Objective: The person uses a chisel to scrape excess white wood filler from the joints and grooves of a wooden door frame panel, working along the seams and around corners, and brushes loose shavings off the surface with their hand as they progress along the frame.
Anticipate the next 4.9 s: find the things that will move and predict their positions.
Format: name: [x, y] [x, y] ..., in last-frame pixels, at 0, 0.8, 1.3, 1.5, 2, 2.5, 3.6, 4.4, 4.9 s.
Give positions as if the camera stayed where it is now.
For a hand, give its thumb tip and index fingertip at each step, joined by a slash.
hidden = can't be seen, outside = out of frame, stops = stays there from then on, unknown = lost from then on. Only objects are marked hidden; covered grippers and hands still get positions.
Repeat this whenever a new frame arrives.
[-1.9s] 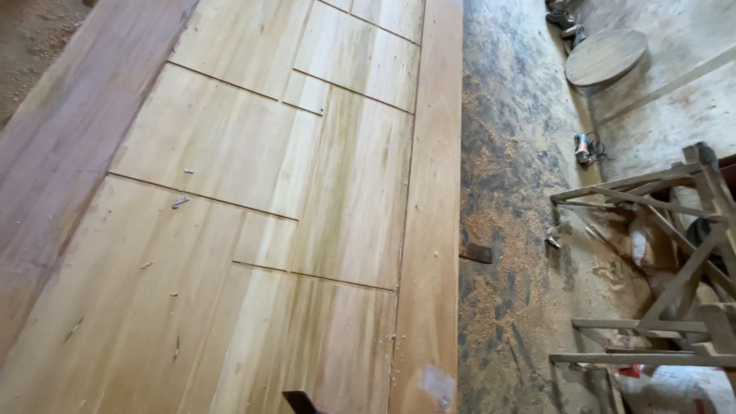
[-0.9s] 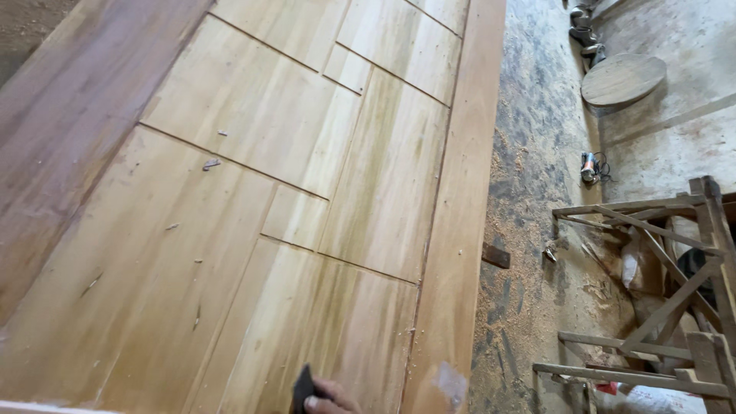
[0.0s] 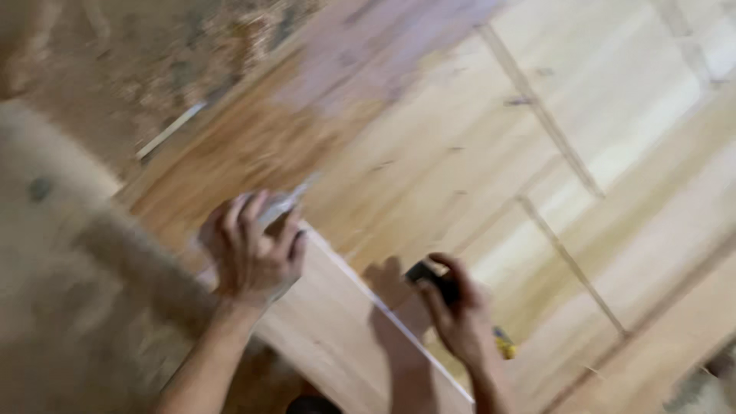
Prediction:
chisel with yellow and black handle: [460, 308] [381, 191] [378, 186] [378, 181] [422, 224] [379, 184] [400, 207] [384, 194] [433, 249]
left hand: [298, 233]/[290, 212] [300, 234]/[255, 182] [278, 215]/[259, 174] [272, 210]/[257, 174] [267, 211]/[251, 171] [270, 214]/[250, 176] [269, 212]/[248, 177] [268, 209]/[247, 174] [254, 211]/[239, 175]
right hand: [421, 284]/[427, 264] [307, 211]/[310, 194] [293, 206]/[303, 197] [289, 211]/[306, 199] [352, 253]/[351, 244] [292, 198]/[305, 194] [314, 233]/[331, 231] [303, 201]/[310, 200] [348, 272]/[356, 261]

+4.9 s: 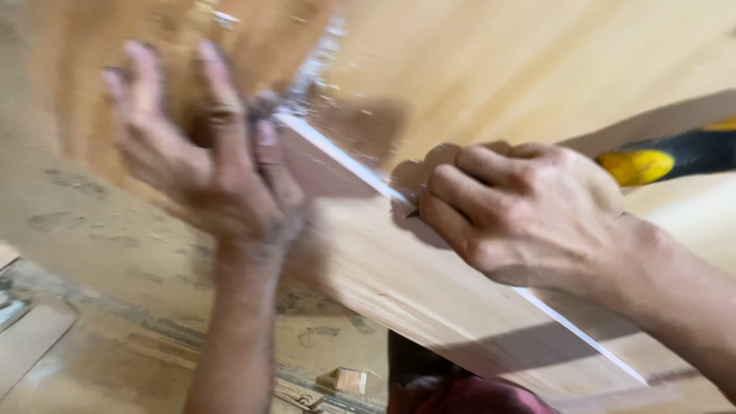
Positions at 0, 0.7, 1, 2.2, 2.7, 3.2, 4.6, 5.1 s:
chisel with yellow and black handle: [609, 168] [646, 177] [586, 198] outside [587, 362] [544, 321] [532, 322] [512, 312]
left hand: [249, 120]/[207, 48] [367, 228]/[312, 183] [368, 224]/[314, 177] [432, 259]/[427, 249] [497, 305]/[447, 277] [528, 325]/[450, 277] [531, 339]/[447, 280] [532, 336]/[445, 279]
right hand: [426, 209]/[439, 187] [445, 200]/[459, 197] [451, 230]/[455, 229] outside [616, 397]/[605, 359] [587, 349]/[555, 309] [597, 356]/[557, 310] [581, 350]/[543, 302]

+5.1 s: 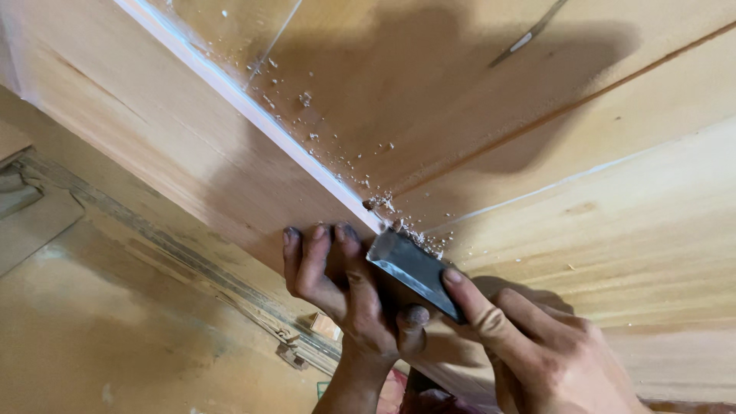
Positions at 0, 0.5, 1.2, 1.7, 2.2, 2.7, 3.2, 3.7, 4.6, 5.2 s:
chisel with yellow and black handle: [431, 285] [449, 296] [431, 276] [521, 355] [490, 354] [477, 345] [469, 338] [463, 315] [446, 291] outside
left hand: [414, 313]/[338, 226] [442, 331]/[374, 250] [431, 315]/[373, 244] [447, 323]/[383, 258] [472, 363]/[393, 272] [467, 354]/[394, 271] [456, 361]/[390, 268] [452, 350]/[396, 263] [448, 347]/[394, 259] [427, 265]/[411, 229]
right hand: [501, 346]/[464, 280] [515, 353]/[479, 291] [499, 340]/[471, 283] [563, 400]/[541, 349] [543, 407]/[516, 344] [525, 398]/[506, 337] [517, 395]/[485, 323] [523, 372]/[496, 313] [509, 356]/[486, 297] [661, 341]/[674, 259]

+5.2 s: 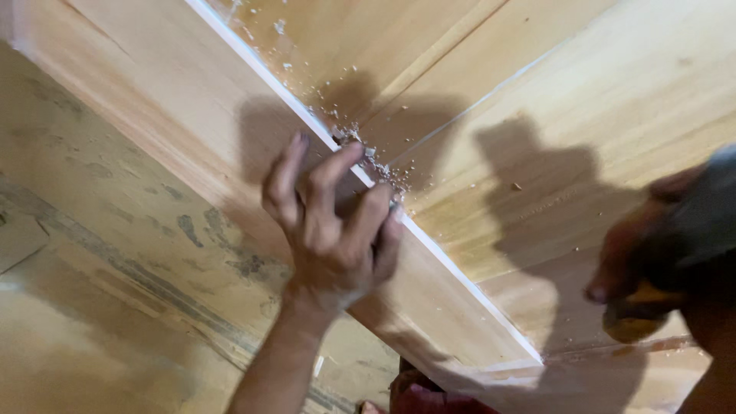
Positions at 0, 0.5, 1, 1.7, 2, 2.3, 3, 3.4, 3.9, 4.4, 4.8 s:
chisel with yellow and black handle: [684, 247] [635, 181] [565, 148] [658, 251] [593, 188] [655, 281] [637, 248] [652, 265] [687, 290] [687, 333] [645, 279]
left hand: [396, 215]/[382, 189] [309, 154]/[250, 83] [349, 208]/[311, 162] [356, 203]/[310, 156] [398, 247]/[358, 207] [391, 240]/[357, 194] [417, 270]/[380, 222] [418, 268]/[383, 221] [409, 263]/[376, 218] [409, 258]/[377, 215] [416, 268]/[381, 221]
right hand: [599, 246]/[602, 175] [439, 173]/[464, 154] [383, 177]/[418, 169] [486, 251]/[479, 236] [420, 203]/[429, 195] [480, 287]/[507, 276] [487, 258]/[495, 257] [504, 275]/[503, 269] [513, 297]/[526, 291] [537, 327]/[531, 313] [480, 270]/[499, 274]

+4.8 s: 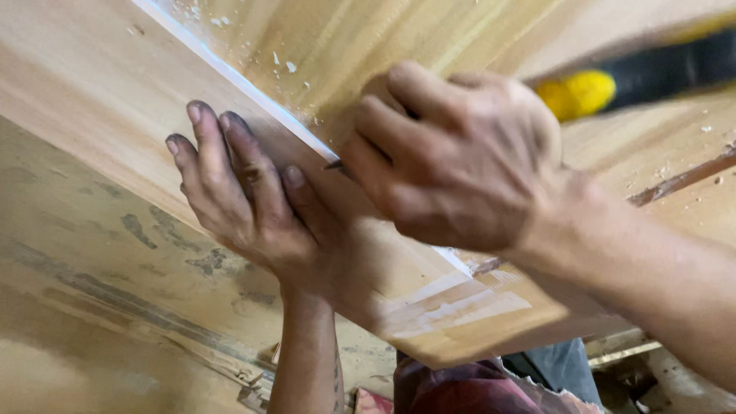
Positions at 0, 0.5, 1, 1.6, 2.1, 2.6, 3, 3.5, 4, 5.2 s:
chisel with yellow and black handle: [552, 99] [604, 174] [588, 165] [513, 98] [582, 132] [491, 73] [639, 245] [613, 195] outside outside
left hand: [280, 159]/[230, 106] [289, 162]/[244, 115] [290, 164]/[239, 118] [293, 162]/[229, 119] [290, 164]/[234, 119] [293, 158]/[230, 117] [280, 164]/[225, 114] [279, 169]/[223, 119] [335, 186]/[284, 137] outside
right hand: [351, 138]/[374, 138] [422, 210]/[421, 189] [425, 208]/[429, 195] [335, 126]/[352, 118] [427, 199]/[422, 181] [295, 112]/[327, 92] [470, 268]/[463, 239] [453, 236]/[435, 216] [614, 374]/[613, 337] outside

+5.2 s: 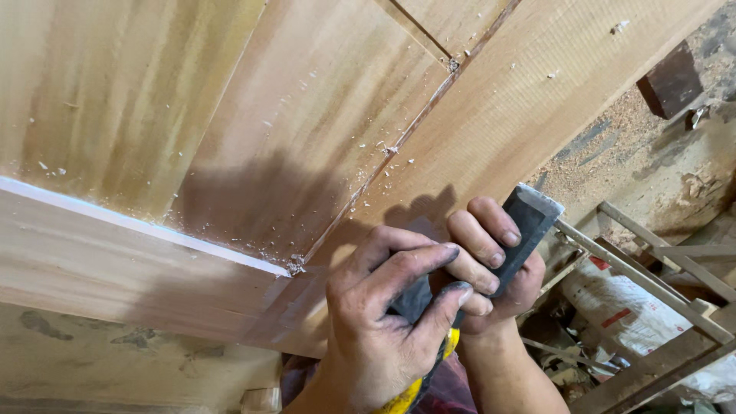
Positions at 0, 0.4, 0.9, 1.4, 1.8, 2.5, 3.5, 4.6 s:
chisel with yellow and black handle: [477, 287] [463, 295] [404, 363] [370, 322] [359, 335] [343, 325] [333, 320] [330, 313]
left hand: [462, 290]/[447, 249] [465, 290]/[436, 262] [279, 294]/[278, 271] [257, 294]/[238, 279] [294, 311]/[275, 296] [293, 302]/[279, 296] [283, 298]/[274, 296] [278, 299]/[273, 296]
right hand: [513, 235]/[513, 246] [501, 245]/[498, 260] [409, 389]/[396, 324] [402, 367]/[373, 306] [413, 373]/[372, 319] [409, 365]/[359, 304] [402, 357]/[347, 298] [389, 346]/[337, 289]

